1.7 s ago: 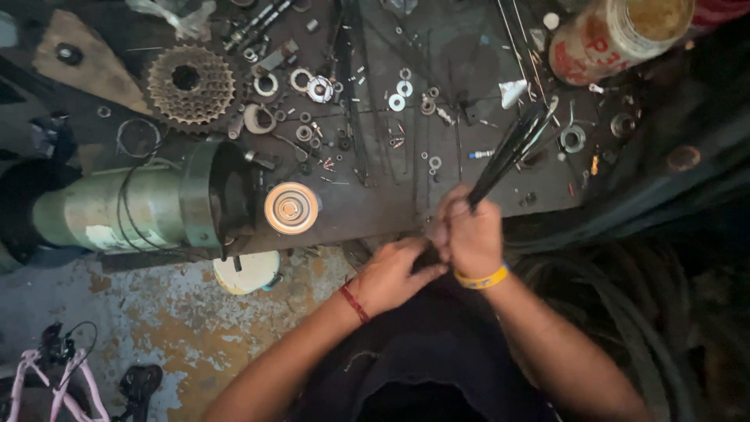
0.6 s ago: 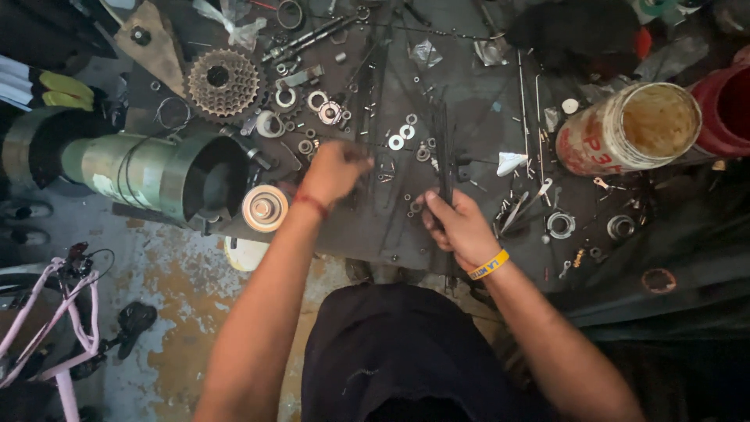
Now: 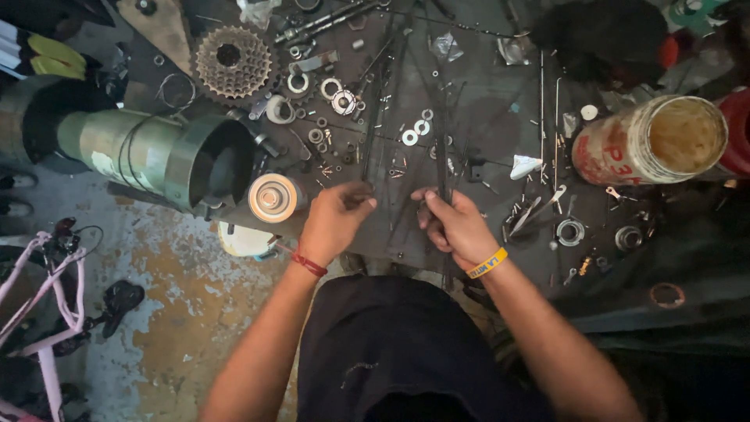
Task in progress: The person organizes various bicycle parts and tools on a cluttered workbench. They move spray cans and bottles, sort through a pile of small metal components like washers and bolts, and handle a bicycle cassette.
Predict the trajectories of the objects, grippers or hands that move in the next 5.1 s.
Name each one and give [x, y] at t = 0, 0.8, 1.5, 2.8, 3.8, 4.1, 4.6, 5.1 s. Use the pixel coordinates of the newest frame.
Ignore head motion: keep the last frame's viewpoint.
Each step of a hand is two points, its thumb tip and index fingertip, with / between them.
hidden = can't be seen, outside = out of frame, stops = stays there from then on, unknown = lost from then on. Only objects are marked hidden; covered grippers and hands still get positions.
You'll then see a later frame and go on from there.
bundle of black spokes: [443, 178] [465, 188] [481, 197] [510, 249] [526, 254] [558, 256] [593, 282] [572, 279]
black rag: [600, 41] [600, 41] [600, 41] hidden [622, 36] outside [528, 280] [516, 275]
left hand: [374, 198]/[368, 188] [400, 149]/[400, 140] [375, 134]/[381, 118] [473, 149]/[477, 136] [585, 25]/[602, 5] outside [648, 196]/[688, 128] [686, 182]/outside
right hand: [431, 192]/[417, 194] [452, 203]/[438, 206] [466, 211]/[452, 213] [494, 271]/[478, 267] [509, 273]/[489, 267] [533, 270]/[513, 250] [540, 286]/[536, 276] [525, 286]/[532, 270]

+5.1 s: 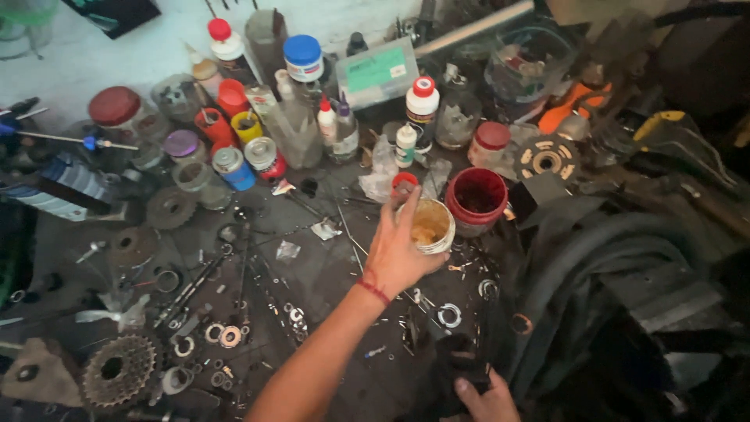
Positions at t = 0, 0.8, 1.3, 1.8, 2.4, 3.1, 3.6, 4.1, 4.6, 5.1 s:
bundle of black spokes: [485, 346] [465, 275] [501, 174] [483, 177] [490, 183] [508, 230] [482, 241] [466, 257] [463, 264] [460, 281]
black rag: [445, 375] [415, 318] [443, 209] [431, 200] [433, 200] [450, 256] [428, 272] [416, 286] [418, 293] [418, 304]
white jar of amber grease: [429, 229] [348, 246] stops
clear plastic box with green label: [377, 73] [377, 73] [379, 73] [384, 5] [343, 28] stops
crumpled whitish plastic bag: [379, 173] [379, 173] [379, 173] [379, 173] [379, 173] [379, 173] [379, 173] [384, 181] [389, 156] [417, 246]
left hand: [449, 259]/[417, 187] [403, 138]/[398, 134] [373, 77]/[382, 91] [384, 17]/[384, 26] [359, 26]/[354, 45] [357, 293]/[376, 218] [361, 245]/[367, 197] [369, 172]/[373, 159] [365, 133]/[370, 124] [425, 202]/[430, 201]
right hand: [458, 379]/[457, 359] [446, 309]/[434, 296] [472, 212]/[460, 200] [456, 212]/[442, 206] [463, 211]/[446, 211] [485, 258]/[471, 248] [457, 278]/[448, 268] [441, 297]/[437, 283] [443, 301]/[436, 290] [439, 317]/[433, 302]

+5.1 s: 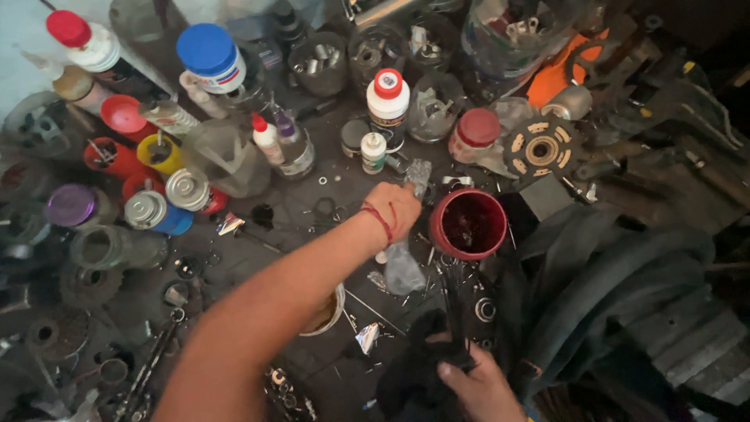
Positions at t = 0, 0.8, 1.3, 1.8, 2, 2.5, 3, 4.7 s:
bundle of black spokes: [456, 316] [484, 359] [434, 317] [339, 323] [205, 387] outside outside hidden
black rag: [416, 373] [443, 416] [386, 357] [332, 385] outside outside outside hidden
white jar of amber grease: [322, 307] [322, 307] [322, 307] [322, 307] [322, 307] [322, 307] [322, 307] [342, 98]
crumpled whitish plastic bag: [401, 264] [414, 227] [326, 290] outside outside outside hidden hidden
left hand: [405, 216]/[409, 211] [400, 188]/[396, 182] [231, 281]/[235, 276] outside outside outside outside [350, 134]/[346, 65]
right hand: [439, 366]/[429, 343] [467, 414]/[454, 385] [409, 345]/[399, 320] [347, 374]/[344, 352] outside outside outside unknown

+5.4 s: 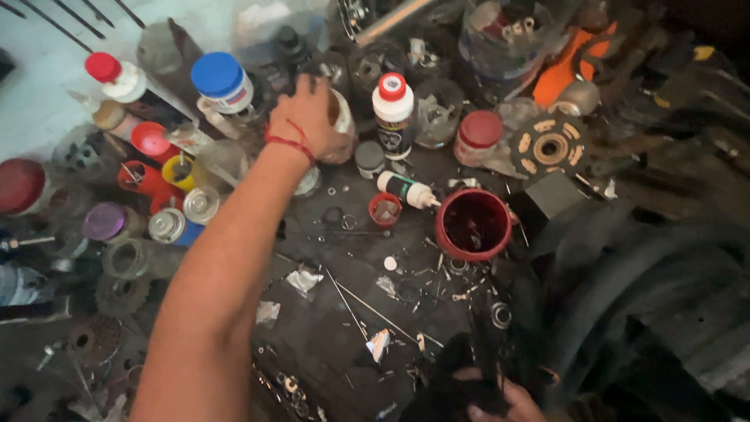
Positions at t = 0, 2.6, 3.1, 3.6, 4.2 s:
bundle of black spokes: [485, 346] hidden hidden [469, 348] [468, 347]
black rag: [451, 387] hidden hidden [438, 375] [434, 379]
white jar of amber grease: [332, 127] [310, 125] stops
small white dropper bottle with green label: [407, 190] [335, 75] [343, 81] [350, 99] [350, 99]
left hand: [352, 140]/[327, 84] [349, 105]/[350, 112] [373, 124]/[370, 129] [375, 130]/[376, 131] [356, 129]/[362, 131]

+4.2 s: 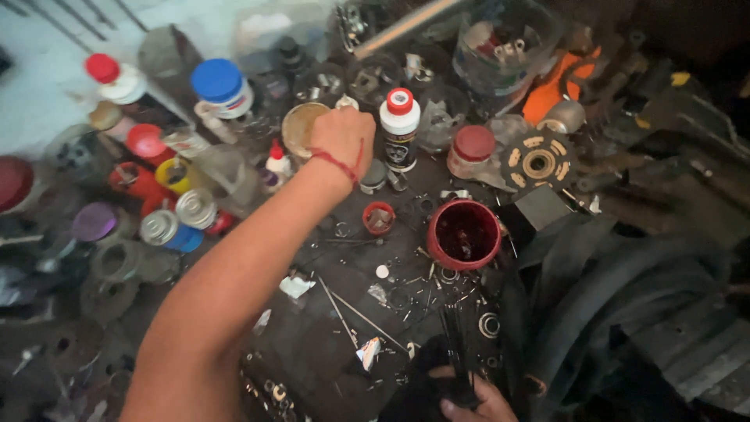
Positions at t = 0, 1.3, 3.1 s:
bundle of black spokes: [457, 352] hidden [501, 388]
black rag: [424, 384] outside outside
left hand: [351, 135]/[356, 137] outside [412, 97]/[391, 91]
right hand: [442, 403]/[433, 375] outside outside/[470, 421]

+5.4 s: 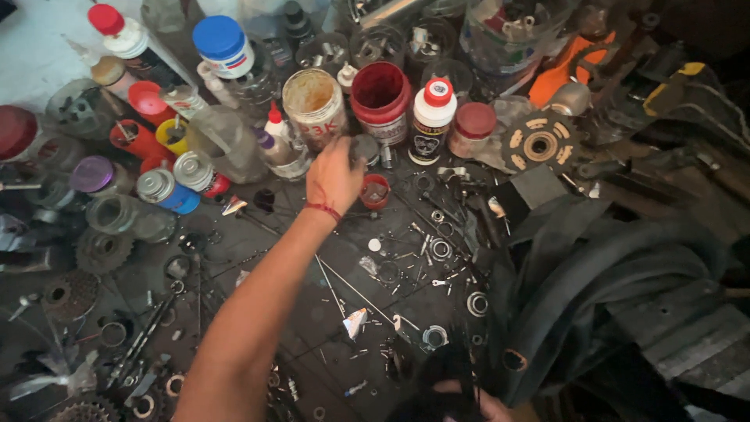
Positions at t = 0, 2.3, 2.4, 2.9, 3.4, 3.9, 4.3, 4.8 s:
bundle of black spokes: [466, 358] [433, 322] [436, 334] [427, 369] [462, 365] [497, 370] [458, 351] [358, 376]
black rag: [431, 393] [393, 358] [390, 368] [378, 411] [412, 410] [444, 416] [415, 404] outside
small red plastic cap: [374, 191] [374, 191] [374, 191] [373, 190] [361, 153] [352, 130] stops
left hand: [361, 159]/[353, 146] [143, 52]/[97, 39] [114, 66]/[66, 47] [380, 211]/[369, 189] [374, 164]/[355, 143] [367, 148]/[332, 141] [360, 240]/[353, 235] outside
right hand: [442, 420]/[437, 389] [406, 366]/[406, 341] [407, 376]/[407, 347] [403, 420]/[399, 389] [436, 415]/[430, 386] outside/[462, 396] [442, 398]/[433, 371] outside/[343, 399]

